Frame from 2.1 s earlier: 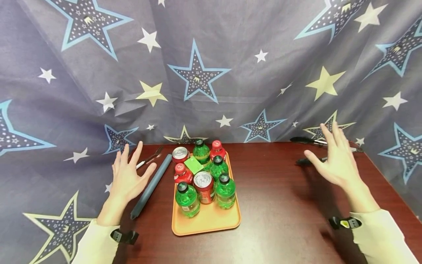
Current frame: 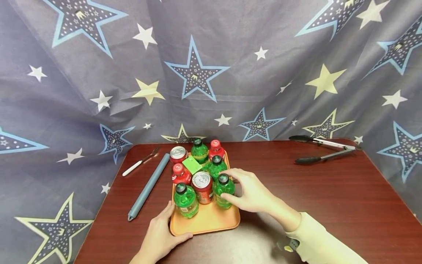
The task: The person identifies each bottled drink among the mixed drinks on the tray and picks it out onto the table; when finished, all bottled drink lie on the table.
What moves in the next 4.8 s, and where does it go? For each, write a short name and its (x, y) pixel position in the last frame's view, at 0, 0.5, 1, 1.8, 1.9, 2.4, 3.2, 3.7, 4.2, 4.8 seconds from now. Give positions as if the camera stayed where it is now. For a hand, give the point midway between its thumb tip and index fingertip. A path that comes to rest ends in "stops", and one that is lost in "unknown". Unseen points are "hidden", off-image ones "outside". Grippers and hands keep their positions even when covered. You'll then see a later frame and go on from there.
green soda bottle with black cap: (224, 192) (224, 192) (224, 194) (235, 177) (239, 172) (260, 155) (299, 148) (320, 147) (338, 146) (359, 146)
right hand: (216, 184) (217, 185) (215, 184) (227, 167) (232, 162) (257, 143) (299, 134) (324, 132) (343, 131) (363, 130)

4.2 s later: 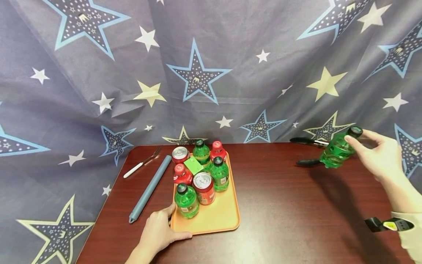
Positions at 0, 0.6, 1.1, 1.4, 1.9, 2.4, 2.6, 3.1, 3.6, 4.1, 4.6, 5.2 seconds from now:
green soda bottle with black cap: (340, 149) (361, 149) (368, 155) (369, 158) (372, 164) (372, 167) (372, 167) (373, 168) stops
right hand: (345, 133) (365, 132) (372, 140) (373, 145) (378, 150) (378, 154) (379, 156) (380, 152) (369, 126) (333, 114) (296, 115) (257, 126)

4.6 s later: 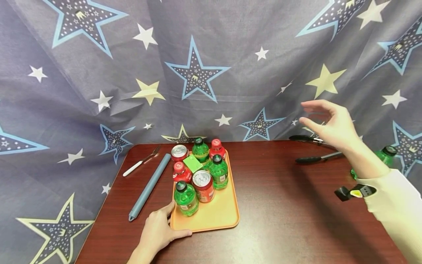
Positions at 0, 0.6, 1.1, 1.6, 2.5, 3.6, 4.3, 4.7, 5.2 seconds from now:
green soda bottle with black cap: (219, 172) (219, 172) (219, 172) (219, 172) (219, 172) (221, 175) (222, 175) (223, 168) (233, 162)
right hand: (295, 113) (256, 124) (233, 138) (218, 148) (211, 162) (211, 169) (213, 172) (214, 166) (224, 159)

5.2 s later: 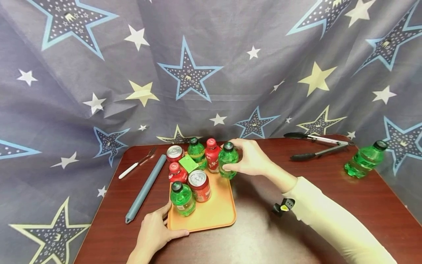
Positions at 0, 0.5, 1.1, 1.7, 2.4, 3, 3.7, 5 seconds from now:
green soda bottle with black cap: (228, 161) (247, 152) (270, 153) (289, 154) (316, 157) (331, 161) (358, 168) (380, 183)
right hand: (219, 159) (239, 148) (262, 146) (280, 146) (307, 149) (327, 156) (352, 159) (377, 171)

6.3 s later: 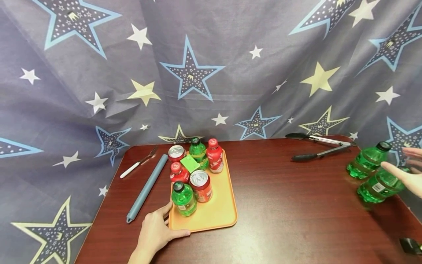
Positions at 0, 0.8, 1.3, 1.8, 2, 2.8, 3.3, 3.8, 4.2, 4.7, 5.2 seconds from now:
right hand: (390, 150) (336, 122) (308, 120) (274, 122) (263, 124) (234, 130) (220, 135) (212, 141) (208, 146) (207, 149) (207, 154)

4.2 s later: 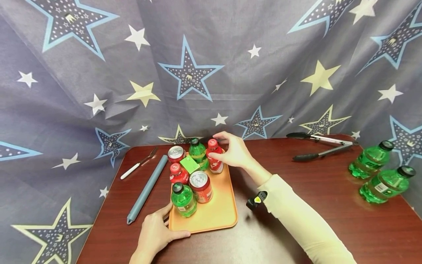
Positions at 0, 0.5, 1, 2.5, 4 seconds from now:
red bottle with red cap: (215, 156) (215, 156) (215, 156) (236, 141) (288, 141)
right hand: (207, 146) (207, 149) (207, 154) (228, 141) (279, 141)

